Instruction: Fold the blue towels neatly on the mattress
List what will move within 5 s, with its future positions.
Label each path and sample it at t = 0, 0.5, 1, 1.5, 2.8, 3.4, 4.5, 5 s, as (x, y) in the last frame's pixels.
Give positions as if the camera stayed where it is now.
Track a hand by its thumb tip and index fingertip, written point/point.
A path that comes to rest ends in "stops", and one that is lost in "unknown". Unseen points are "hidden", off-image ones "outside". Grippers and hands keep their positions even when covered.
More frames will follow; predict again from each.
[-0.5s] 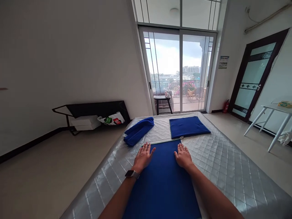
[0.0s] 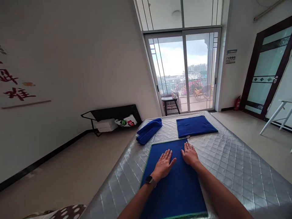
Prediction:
left hand: (174, 159)/(171, 151) (159, 158)/(154, 153) (160, 158)/(154, 153) (150, 158)/(145, 154) (155, 179)/(153, 168) (161, 177)/(155, 167) (153, 202)/(154, 184) (151, 198)/(153, 182)
right hand: (181, 149)/(185, 142) (183, 148)/(186, 142) (181, 158)/(185, 150) (181, 158)/(184, 150) (183, 162)/(185, 153) (184, 177)/(186, 165) (186, 189)/(188, 173) (186, 193)/(189, 176)

